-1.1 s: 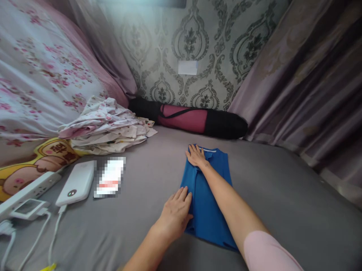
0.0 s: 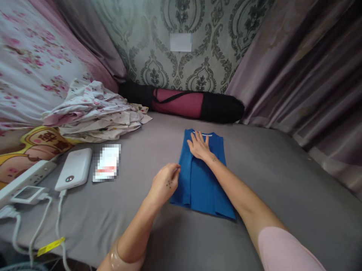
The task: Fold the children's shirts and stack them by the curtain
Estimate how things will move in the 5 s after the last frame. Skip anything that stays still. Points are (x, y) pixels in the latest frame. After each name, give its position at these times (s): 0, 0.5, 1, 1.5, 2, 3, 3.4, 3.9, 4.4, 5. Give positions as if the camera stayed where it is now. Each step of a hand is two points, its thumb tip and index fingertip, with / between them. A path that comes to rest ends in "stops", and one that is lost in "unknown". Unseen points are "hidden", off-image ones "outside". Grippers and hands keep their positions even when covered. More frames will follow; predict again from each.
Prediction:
blue children's shirt: (204, 173) (203, 170) (203, 170) (203, 170) (206, 172) (206, 169) (205, 161) stops
left hand: (179, 170)/(182, 168) (171, 162)/(175, 161) (171, 163)/(175, 162) (184, 182)/(187, 182) (191, 204)/(189, 200) (177, 195)/(191, 195) (185, 170)/(183, 162) (183, 172)/(179, 162) (187, 173)/(185, 169) (183, 166)/(184, 164)
right hand: (188, 141)/(192, 134) (179, 154)/(184, 144) (169, 181)/(175, 165) (198, 196)/(203, 177) (227, 209)/(226, 210) (237, 213)/(218, 205) (231, 185)/(225, 176) (229, 184)/(227, 174) (225, 183)/(224, 178) (227, 183)/(217, 172)

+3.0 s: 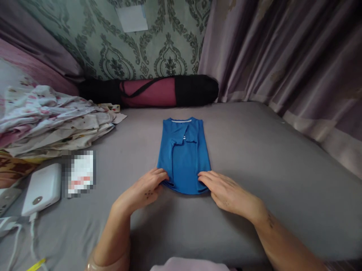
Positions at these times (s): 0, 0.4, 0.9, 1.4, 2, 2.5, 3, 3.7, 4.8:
blue children's shirt: (184, 154) (184, 147) stops
left hand: (157, 186)/(171, 183) (163, 161)/(161, 153) (162, 163)/(159, 154) (165, 163)/(164, 160) (160, 157)/(162, 155) (173, 171)/(175, 158) (148, 157)/(153, 151) (144, 155)/(150, 152) (170, 172)/(171, 158)
right hand: (216, 188)/(199, 185) (210, 163)/(204, 157) (209, 163)/(207, 154) (206, 163)/(205, 159) (205, 162)/(196, 154) (194, 174)/(188, 160) (183, 174)/(171, 164) (158, 175)/(150, 164) (195, 170)/(191, 155)

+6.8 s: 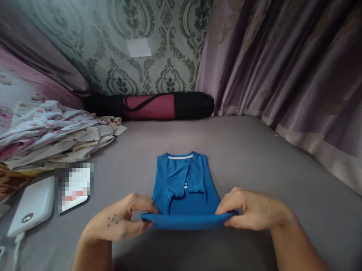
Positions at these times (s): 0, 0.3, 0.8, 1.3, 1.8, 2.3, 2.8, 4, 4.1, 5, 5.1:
blue children's shirt: (186, 190) (185, 189) (184, 175) stops
left hand: (151, 224)/(157, 227) (157, 200)/(159, 204) (162, 162)/(164, 165) (162, 160)/(161, 160) (158, 179)/(155, 178) (159, 186)/(156, 182) (154, 192)/(158, 185) (179, 171)/(168, 159) (178, 170)/(167, 159) (172, 166)/(166, 159) (169, 165)/(166, 160)
right hand: (226, 226)/(220, 230) (217, 201)/(212, 203) (205, 159)/(203, 161) (202, 157)/(205, 160) (211, 174)/(211, 175) (211, 184)/(209, 180) (216, 190)/(210, 187) (193, 168)/(194, 157) (193, 168)/(196, 157) (191, 167)/(195, 156) (190, 165)/(193, 155)

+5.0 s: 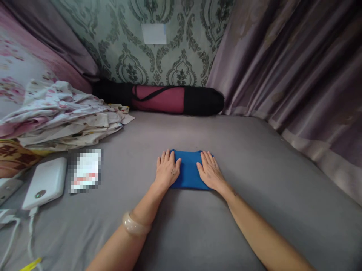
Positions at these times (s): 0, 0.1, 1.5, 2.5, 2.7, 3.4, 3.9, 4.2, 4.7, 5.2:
blue children's shirt: (188, 170) (188, 170) (188, 170) (188, 170) (188, 170) (188, 170) (188, 170) (190, 171) (192, 171) (194, 156)
left hand: (179, 160)/(173, 152) (177, 158)/(173, 153) (152, 151)/(155, 147) (186, 166)/(180, 154) (185, 168)/(179, 155) (177, 163)/(174, 154) (184, 176)/(180, 161) (174, 155)/(173, 150) (177, 156)/(172, 151) (165, 162)/(177, 152)
right hand: (198, 163)/(202, 153) (197, 161)/(200, 151) (159, 167)/(164, 153) (196, 165)/(198, 152) (199, 166)/(202, 154) (186, 203)/(178, 184) (192, 184)/(190, 168) (208, 156)/(205, 151) (212, 157)/(209, 156) (228, 167)/(214, 159)

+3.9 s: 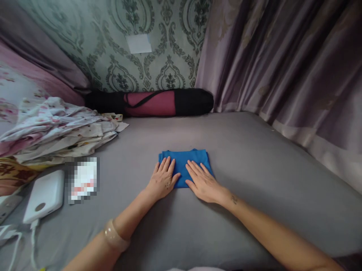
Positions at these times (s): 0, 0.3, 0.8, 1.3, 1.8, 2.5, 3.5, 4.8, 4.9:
blue children's shirt: (184, 168) (185, 169) (186, 168) (185, 153) (183, 161) (184, 161) (184, 161) (187, 162) (202, 164)
left hand: (179, 174)/(175, 161) (169, 155)/(167, 150) (170, 156)/(166, 152) (158, 162)/(169, 152) (176, 155)/(180, 148) (180, 154)/(176, 146) (180, 165)/(177, 155) (177, 150)/(174, 150) (194, 149)/(186, 140)
right hand: (187, 181)/(185, 166) (201, 153)/(199, 148) (204, 153)/(202, 153) (218, 161)/(205, 155) (189, 156)/(186, 147) (187, 155)/(185, 146) (183, 165)/(181, 154) (204, 157)/(205, 158) (219, 158)/(221, 159)

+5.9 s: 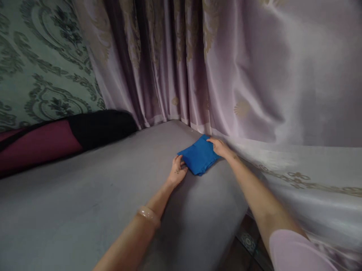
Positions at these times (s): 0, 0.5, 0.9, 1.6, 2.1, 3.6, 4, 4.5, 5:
blue children's shirt: (200, 155) (197, 160) (36, 270) stops
right hand: (216, 146)/(207, 140) (204, 149)/(206, 145) (190, 152)/(191, 146) unknown

